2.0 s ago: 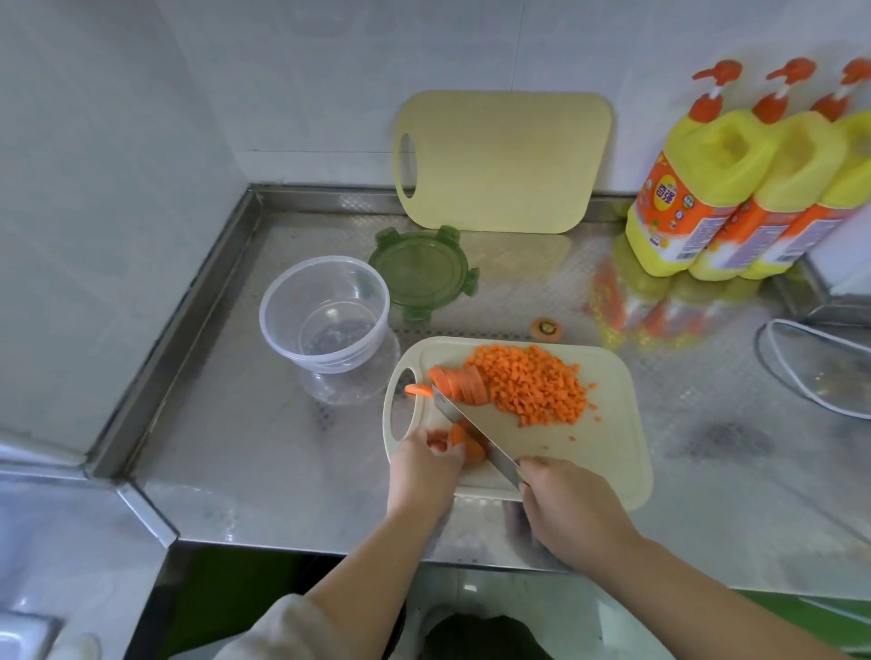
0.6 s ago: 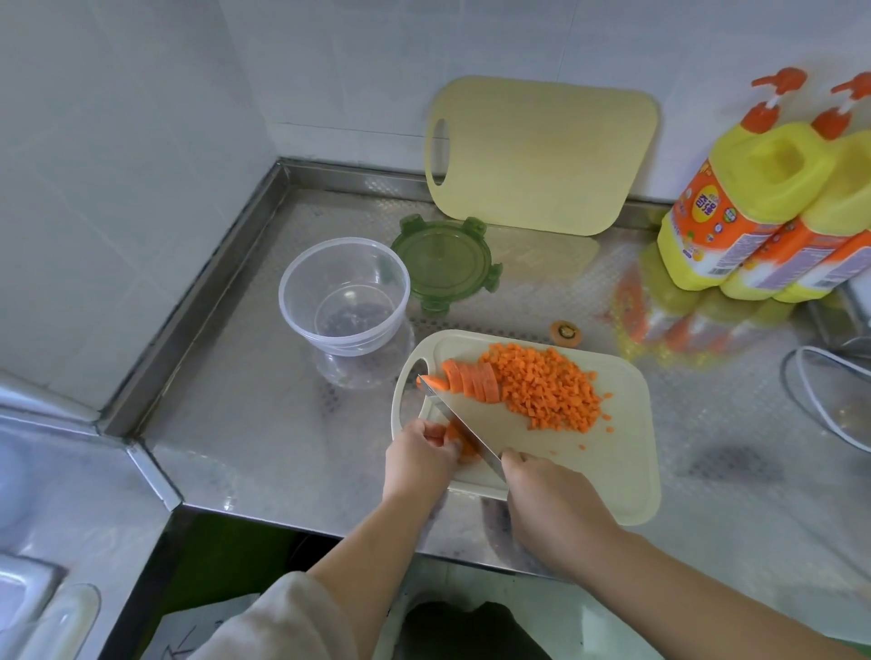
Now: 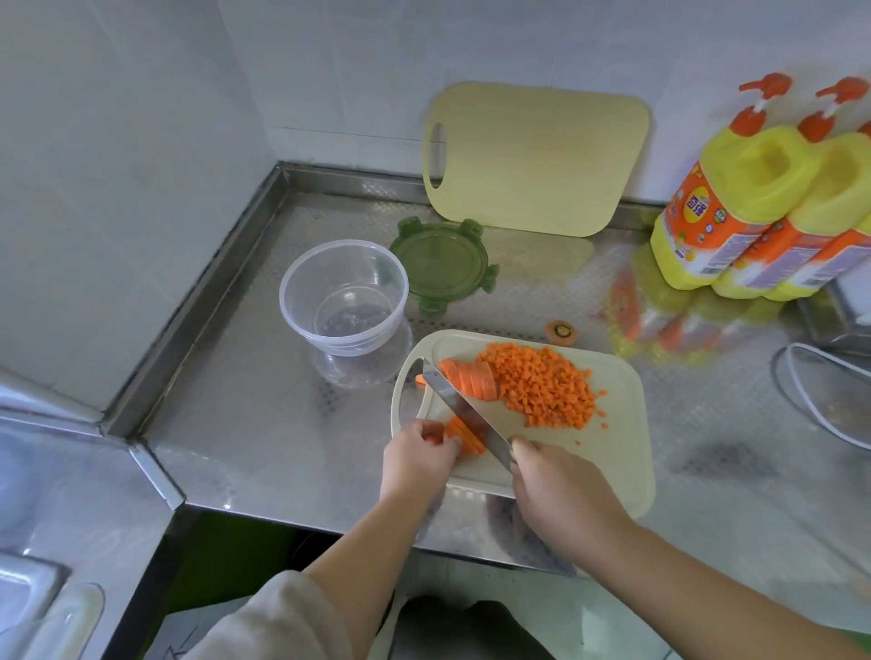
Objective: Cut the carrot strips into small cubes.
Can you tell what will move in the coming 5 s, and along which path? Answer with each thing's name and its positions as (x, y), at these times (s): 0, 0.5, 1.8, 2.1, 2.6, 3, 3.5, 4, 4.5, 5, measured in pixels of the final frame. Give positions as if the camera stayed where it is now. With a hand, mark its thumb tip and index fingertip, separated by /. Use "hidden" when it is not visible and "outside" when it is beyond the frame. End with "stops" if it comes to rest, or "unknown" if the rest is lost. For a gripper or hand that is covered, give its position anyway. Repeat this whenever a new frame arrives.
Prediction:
kitchen knife with black handle: (480, 427) (476, 440) (475, 441) (471, 444) (464, 437) (469, 437) (470, 444) (464, 443) (463, 444) (491, 422)
left hand: (453, 433)/(444, 421) (453, 431)/(446, 431) (451, 435)/(446, 428) (453, 432)/(446, 432) stops
right hand: (517, 460)/(515, 466) (515, 471)/(504, 465) (514, 476)/(503, 467) (507, 486)/(497, 467) (495, 481)/(486, 461) (502, 466)/(498, 467) (506, 482)/(498, 473) (497, 489)/(488, 469) (489, 480)/(483, 468) (521, 449)/(533, 463)

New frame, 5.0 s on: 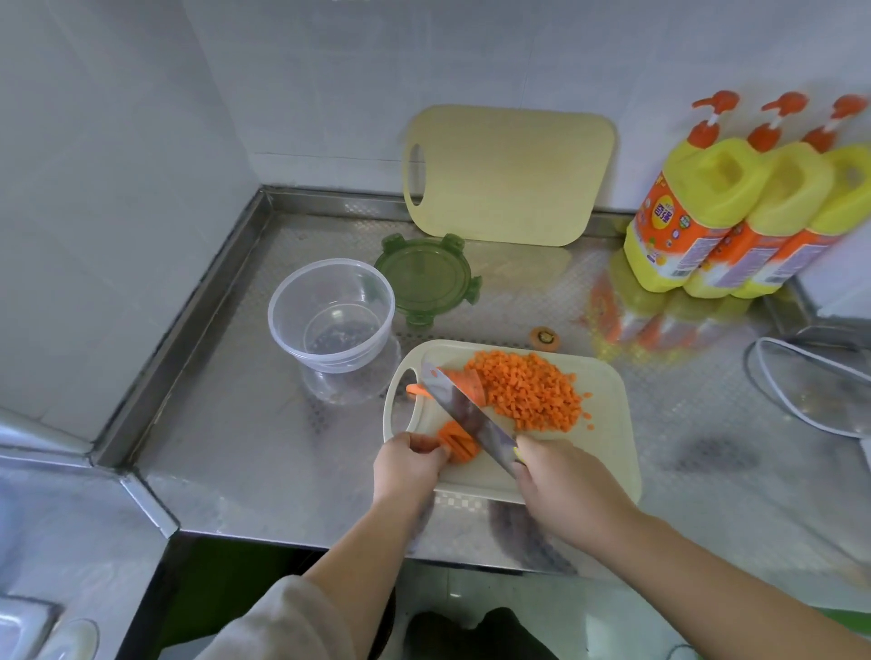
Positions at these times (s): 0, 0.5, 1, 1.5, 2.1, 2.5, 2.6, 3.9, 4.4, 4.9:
kitchen knife with black handle: (482, 429) (516, 416) (532, 419) (501, 456) (490, 467) (512, 462) (522, 457) (525, 448) (517, 452) (516, 460)
first batch of carrot pieces: (457, 441) (459, 442) (463, 445) (459, 460) (456, 444) (457, 446) (455, 443) (473, 446) stops
left hand: (446, 447)/(439, 446) (442, 452)/(464, 410) (449, 449)/(457, 417) (468, 457)/(453, 422) (474, 447)/(479, 442) (457, 429)/(452, 427) (444, 424)/(448, 421) (479, 455)/(465, 425) (485, 459)/(464, 425) (450, 436)/(455, 426)
right hand: (511, 453)/(524, 465) (546, 439)/(561, 448) (566, 438)/(564, 436) (567, 538)/(546, 495) (566, 490)/(523, 477) (589, 479)/(539, 459) (600, 482)/(555, 459) (556, 464)/(545, 471) (544, 480)/(539, 485) (540, 489)/(533, 490)

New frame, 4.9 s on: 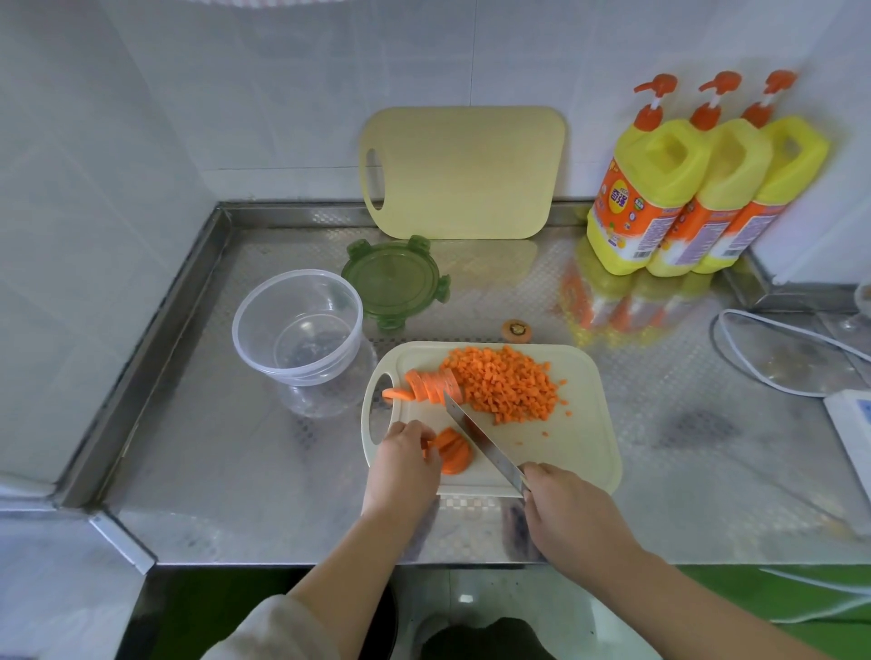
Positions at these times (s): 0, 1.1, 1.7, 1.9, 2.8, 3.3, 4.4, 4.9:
kitchen knife with black handle: (494, 455) (489, 456) (479, 458) (474, 458) (478, 452) (468, 463) (464, 463) (454, 458)
left hand: (429, 438)/(433, 427) (461, 455)/(448, 426) (463, 454)/(448, 447) (462, 455)/(446, 449) (463, 454)/(446, 440) (454, 452)/(442, 448) (439, 454)/(435, 445) (441, 457)/(435, 447)
right hand: (519, 480)/(514, 482) (513, 482)/(509, 477) (499, 487)/(493, 474) (498, 488)/(493, 473) (501, 482)/(502, 484) (497, 504)/(491, 489) (495, 497)/(489, 487) (483, 503)/(479, 492)

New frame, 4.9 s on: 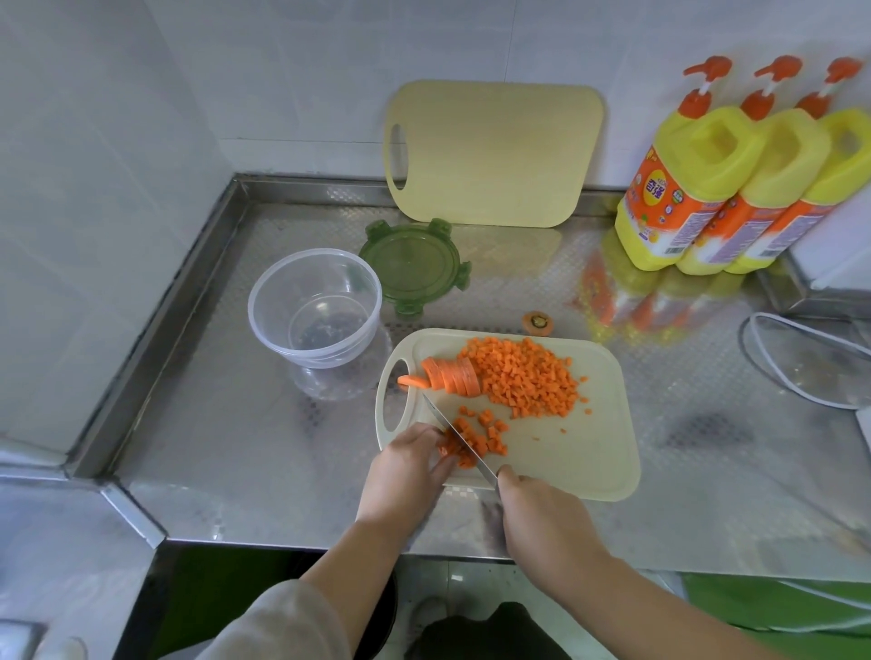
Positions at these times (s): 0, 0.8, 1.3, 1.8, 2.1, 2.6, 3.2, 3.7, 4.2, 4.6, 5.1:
kitchen knife with black handle: (471, 450) (475, 462) (467, 453) (467, 452) (464, 450) (477, 439) (457, 451) (450, 446) (461, 430) (468, 436) (516, 418)
first batch of carrot pieces: (472, 438) (475, 435) (474, 434) (474, 431) (472, 432) (474, 434) (470, 432) (470, 431) (471, 428) (479, 424) (501, 404)
left hand: (456, 448)/(450, 438) (448, 457)/(445, 445) (448, 452)/(443, 443) (446, 448)/(441, 440) (445, 449)/(438, 442) (448, 453)/(448, 439) (441, 446)/(436, 436) (440, 442)/(433, 442) (414, 429)/(422, 423) (396, 388)/(406, 387) (406, 368)/(424, 339)
right hand: (498, 498)/(495, 487) (502, 501)/(500, 493) (496, 506)/(491, 492) (497, 497)/(489, 477) (493, 493)/(485, 466) (514, 471)/(502, 451) (495, 490)/(480, 455) (481, 491)/(474, 460) (497, 469)/(492, 458) (499, 471)/(495, 452) (554, 442)/(550, 435)

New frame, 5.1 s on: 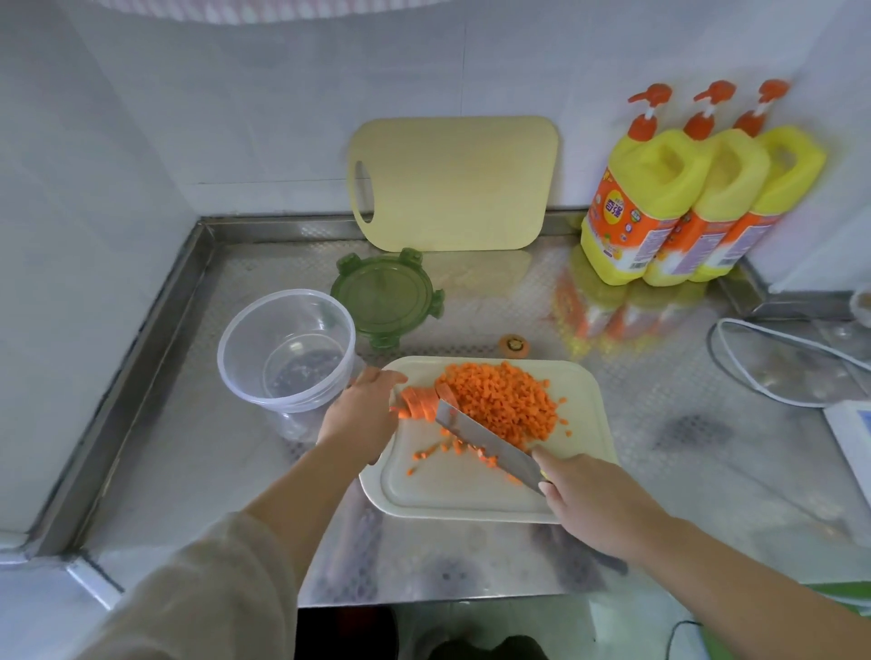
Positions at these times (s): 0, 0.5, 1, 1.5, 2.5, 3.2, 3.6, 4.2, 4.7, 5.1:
kitchen knife with black handle: (498, 449) (499, 465) (487, 470) (465, 461) (501, 446) (544, 408) (568, 404) (555, 419) (550, 425) (554, 407)
second batch of carrot slices: (437, 401) (453, 402) (453, 394) (434, 357) (404, 463) (451, 473) stops
left hand: (385, 405)/(402, 374) (447, 409)/(463, 381) (455, 403)/(454, 386) (436, 355)/(425, 351) (399, 435)/(393, 461) (499, 464)/(518, 397) (498, 424)/(504, 367) (536, 396)/(555, 388) (486, 391)/(523, 389) (511, 390)/(508, 388)
right hand: (537, 471)/(533, 464) (554, 473)/(540, 463) (539, 474)/(534, 476) (511, 469)/(511, 476) (544, 466)/(547, 465) (566, 436)/(559, 431) (591, 421)/(586, 421) (626, 449)/(591, 421) (624, 437)/(585, 416) (660, 461)/(620, 438)

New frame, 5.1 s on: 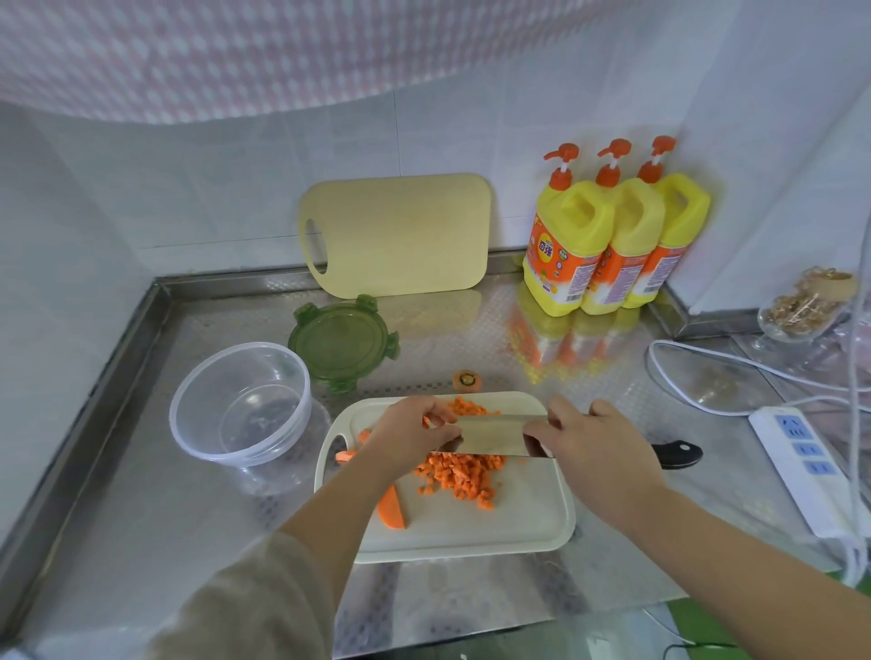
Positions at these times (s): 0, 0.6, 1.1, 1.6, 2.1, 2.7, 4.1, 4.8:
kitchen knife with black handle: (498, 437) (515, 417) (456, 488) (464, 475) (471, 474) (440, 518) (407, 517) (402, 507)
second batch of carrot slices: (389, 508) (389, 508) (377, 505) (401, 514) (384, 501) (383, 520) (381, 523) (372, 514)
left hand: (459, 425)/(455, 423) (431, 411)/(449, 424) (384, 488)/(378, 470) (421, 515)/(389, 473) (405, 509)/(389, 460) (397, 526)/(382, 484) (384, 509)/(381, 504) (380, 509)/(377, 505)
right hand: (597, 480)/(558, 461) (576, 445)/(542, 422) (492, 501)/(498, 511) (506, 494)/(520, 503) (513, 493)/(524, 507) (473, 538)/(461, 531) (444, 553)/(425, 527) (415, 547)/(415, 520)

